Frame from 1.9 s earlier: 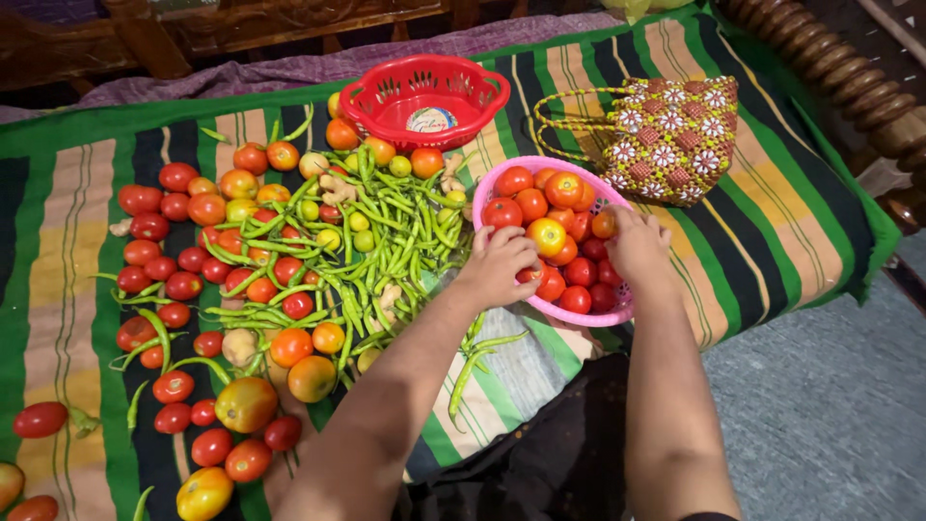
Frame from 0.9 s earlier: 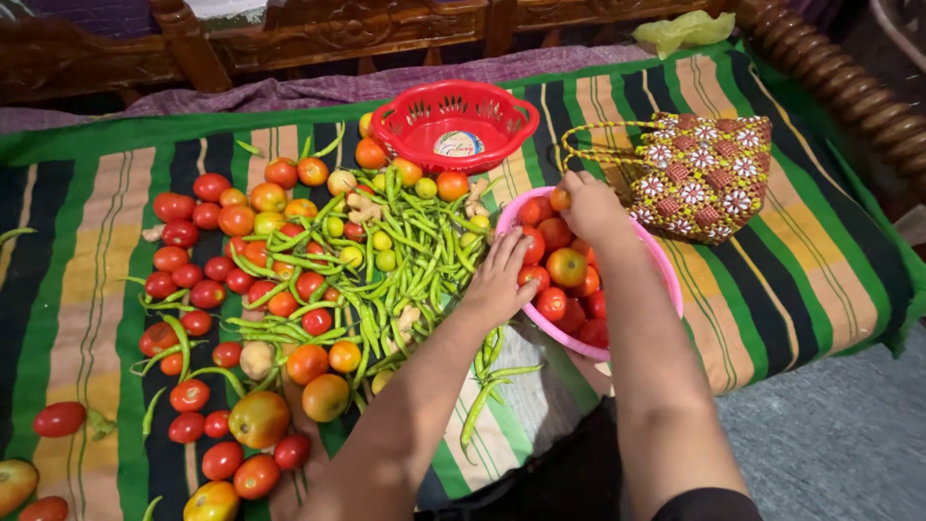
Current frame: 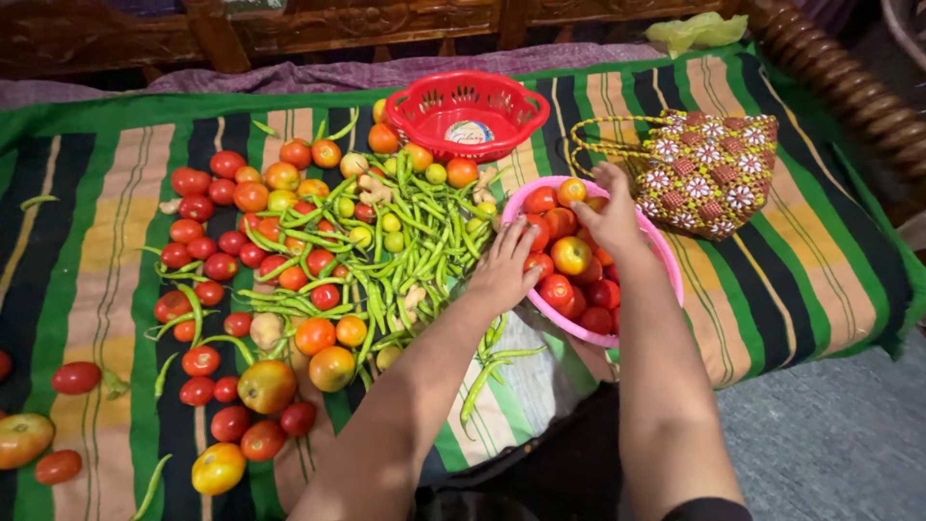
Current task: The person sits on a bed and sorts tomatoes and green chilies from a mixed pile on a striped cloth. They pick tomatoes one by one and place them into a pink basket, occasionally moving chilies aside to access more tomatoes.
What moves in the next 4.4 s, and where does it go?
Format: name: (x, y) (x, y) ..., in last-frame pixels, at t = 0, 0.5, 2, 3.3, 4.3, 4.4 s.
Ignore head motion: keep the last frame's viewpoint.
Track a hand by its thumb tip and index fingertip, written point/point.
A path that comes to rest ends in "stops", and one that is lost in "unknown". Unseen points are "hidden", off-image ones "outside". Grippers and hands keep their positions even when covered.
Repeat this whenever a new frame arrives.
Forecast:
orange-red tomato: (295, 155) (295, 155) (295, 155) (289, 166) (437, 244) (483, 252)
left hand: (540, 271)/(532, 225) (537, 271)/(522, 226) (243, 252)/(225, 234) (329, 164)/(331, 151) (450, 266)/(432, 227) (489, 273)/(475, 231)
right hand: (575, 203)/(599, 165) (634, 246)/(653, 235) (364, 298)/(378, 268) (366, 303)/(376, 276) (438, 277)/(455, 244) (479, 273)/(500, 241)

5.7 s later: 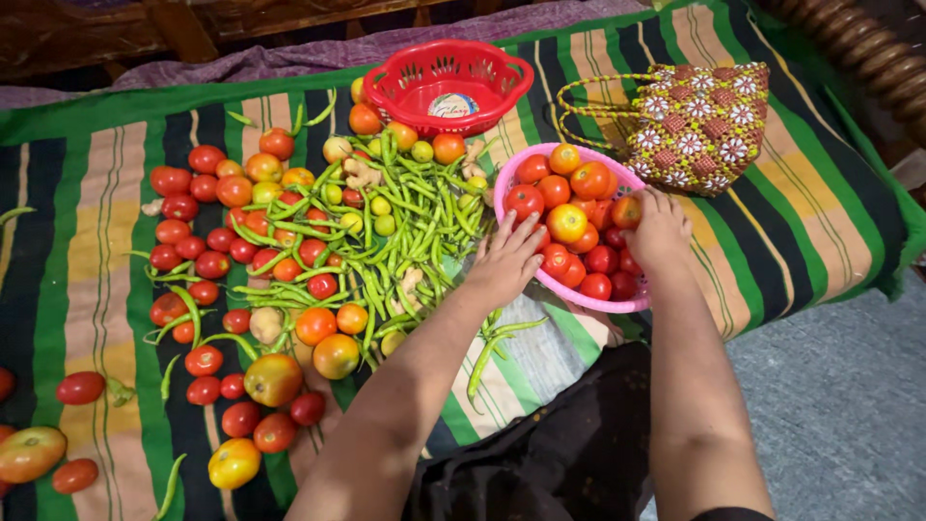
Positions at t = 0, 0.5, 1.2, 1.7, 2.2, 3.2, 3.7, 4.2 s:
small orange tomato: (352, 318) (352, 318) (352, 318) (352, 318) (352, 324) (608, 236) stops
left hand: (539, 261)/(540, 229) (540, 267)/(542, 234) (428, 240)/(431, 219) (333, 265)/(334, 251) (339, 271)/(343, 258) (510, 291)/(524, 259) (503, 300)/(528, 271) (503, 303)/(528, 272)
right hand: (623, 238)/(638, 193) (617, 237)/(650, 188) (477, 269)/(477, 245) (378, 316)/(376, 295) (362, 344)/(346, 311) (601, 244)/(621, 220) (616, 254)/(621, 223) (600, 252)/(632, 216)

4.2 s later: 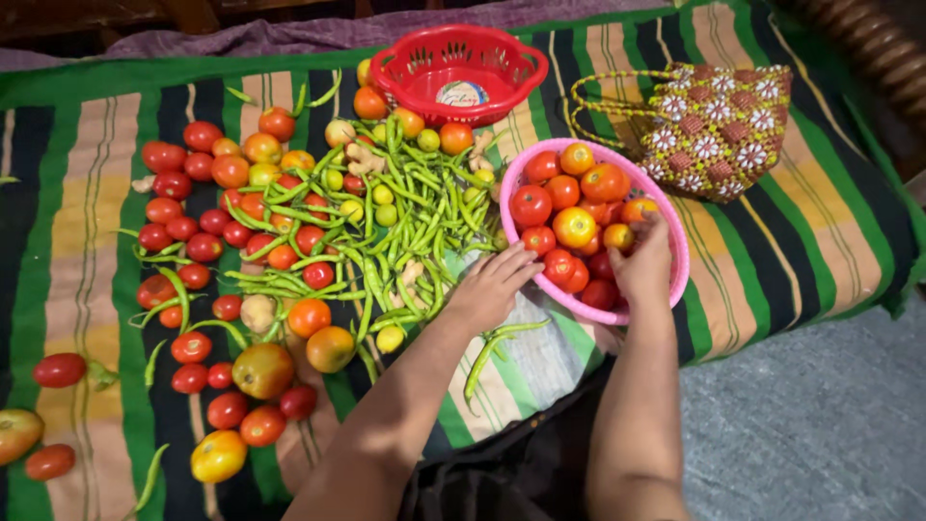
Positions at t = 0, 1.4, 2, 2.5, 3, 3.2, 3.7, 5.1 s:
yellow-green and orange tomato: (330, 349) (330, 349) (330, 349) (334, 352) (360, 306) (424, 278) (563, 246) (606, 249)
left hand: (510, 294)/(538, 264) (511, 293)/(540, 263) (487, 290)/(491, 262) (347, 383)/(343, 326) (375, 331)/(338, 274) (436, 301)/(410, 250) (550, 251)/(544, 223) (515, 291)/(524, 255)
right hand: (610, 249)/(646, 213) (608, 259)/(642, 221) (541, 261)/(549, 251) (401, 314)/(402, 304) (417, 322)/(418, 290) (445, 321)/(456, 260) (554, 276)/(582, 227) (582, 259)/(578, 222)

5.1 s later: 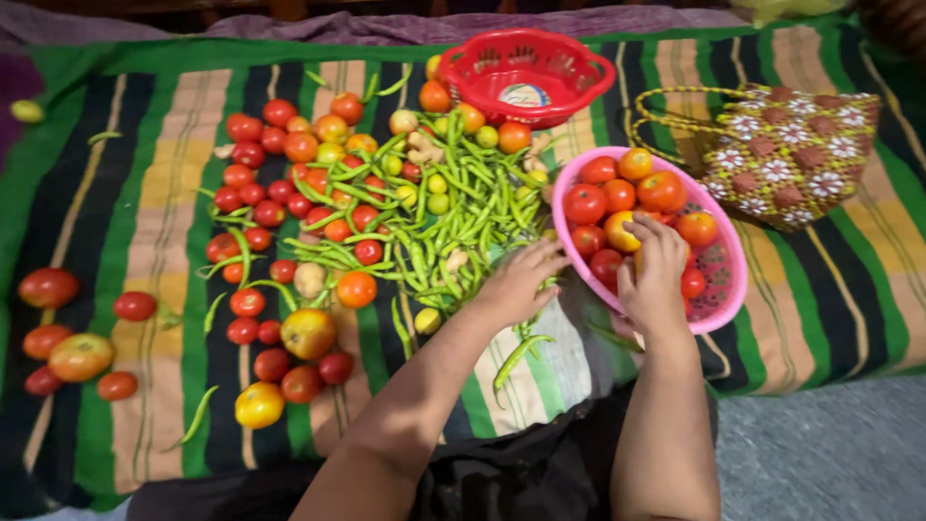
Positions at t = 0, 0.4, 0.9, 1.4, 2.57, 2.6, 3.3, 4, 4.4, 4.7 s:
orange and yellow tomato: (356, 289) (356, 289) (356, 289) (356, 289) (364, 289) (365, 289) (478, 256) (498, 272) (501, 268) (502, 264)
left hand: (556, 291)/(569, 257) (433, 242)/(427, 229) (439, 326)/(430, 297) (352, 246)/(336, 235) (375, 312)/(368, 270) (376, 311)/(367, 271) (456, 238)/(485, 263) (479, 239)/(491, 284) (478, 262)/(494, 255) (488, 282)/(492, 252)
right hand: (628, 265)/(628, 227) (569, 277)/(547, 251) (565, 280)/(544, 256) (538, 284)/(524, 260) (493, 277)/(500, 258) (492, 276)/(500, 258) (495, 282)/(507, 254) (490, 289)/(512, 255) (490, 285)/(515, 252) (492, 282)/(516, 248)

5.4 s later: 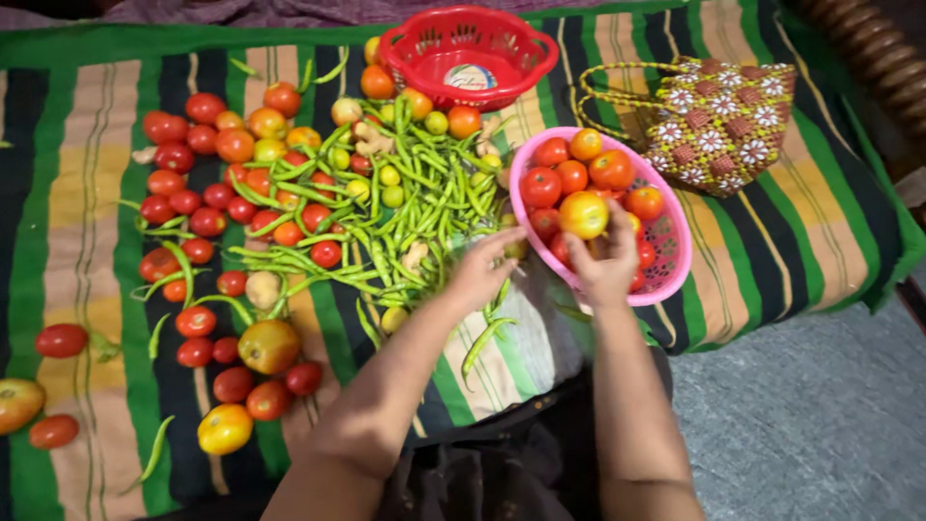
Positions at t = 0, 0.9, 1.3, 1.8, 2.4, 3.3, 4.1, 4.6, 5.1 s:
orange and yellow tomato: (583, 216) (619, 205) stops
small red-orange tomato: (315, 217) (315, 217) (315, 217) (315, 217) (315, 217) (315, 217) (323, 216) (367, 224) (424, 264)
left hand: (514, 264)/(524, 231) (525, 288)/(550, 259) (520, 294)/(550, 259) (457, 269)/(460, 240) (376, 271)/(376, 261) (294, 198)/(288, 176) (328, 220)/(333, 212) (380, 245)/(364, 205) (436, 282)/(424, 246)
right hand: (568, 239)/(607, 202) (607, 220)/(642, 203) (608, 221)/(648, 195) (526, 250)/(551, 225) (402, 309)/(402, 297) (420, 291)/(427, 267) (426, 292)/(429, 272) (427, 293)/(430, 274) (427, 284)/(440, 251)

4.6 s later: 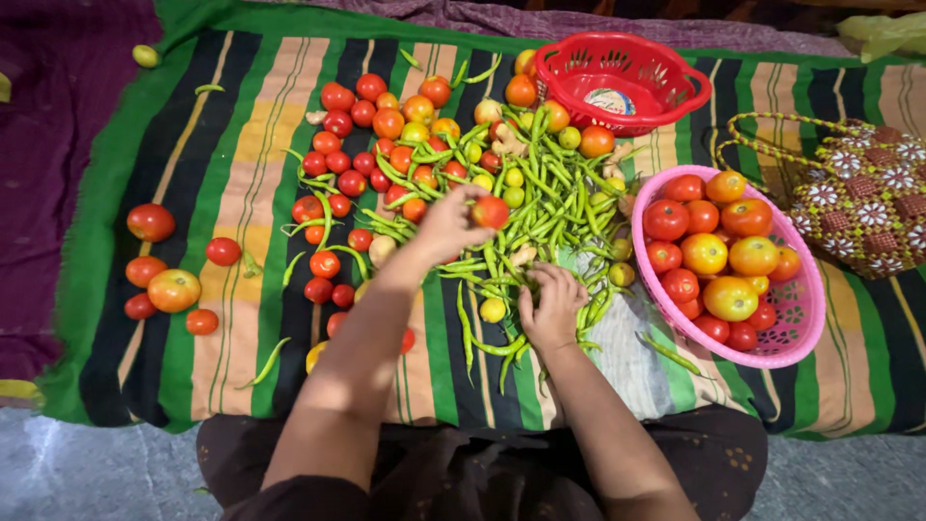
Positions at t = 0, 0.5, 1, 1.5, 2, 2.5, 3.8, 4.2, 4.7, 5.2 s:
small red-orange tomato: (489, 213) (528, 263) (530, 263) (564, 259) (798, 268) (784, 287) (791, 283) (800, 281) stops
left hand: (494, 234)/(489, 195) (533, 282)/(530, 247) (530, 284)/(531, 246) (540, 245)/(548, 236) (634, 288)/(659, 264) (626, 278)/(655, 264) (622, 279)/(652, 261) (617, 272)/(642, 250) (507, 226)/(505, 205) (487, 178)/(486, 162)
right hand: (524, 290)/(532, 273) (523, 283)/(546, 255) (524, 283)/(547, 254) (549, 274)/(583, 251) (768, 274)/(825, 265) (763, 307)/(804, 281) (786, 292)/(816, 280) (690, 282)/(700, 274) (567, 281)/(576, 261) (523, 252)/(541, 220)

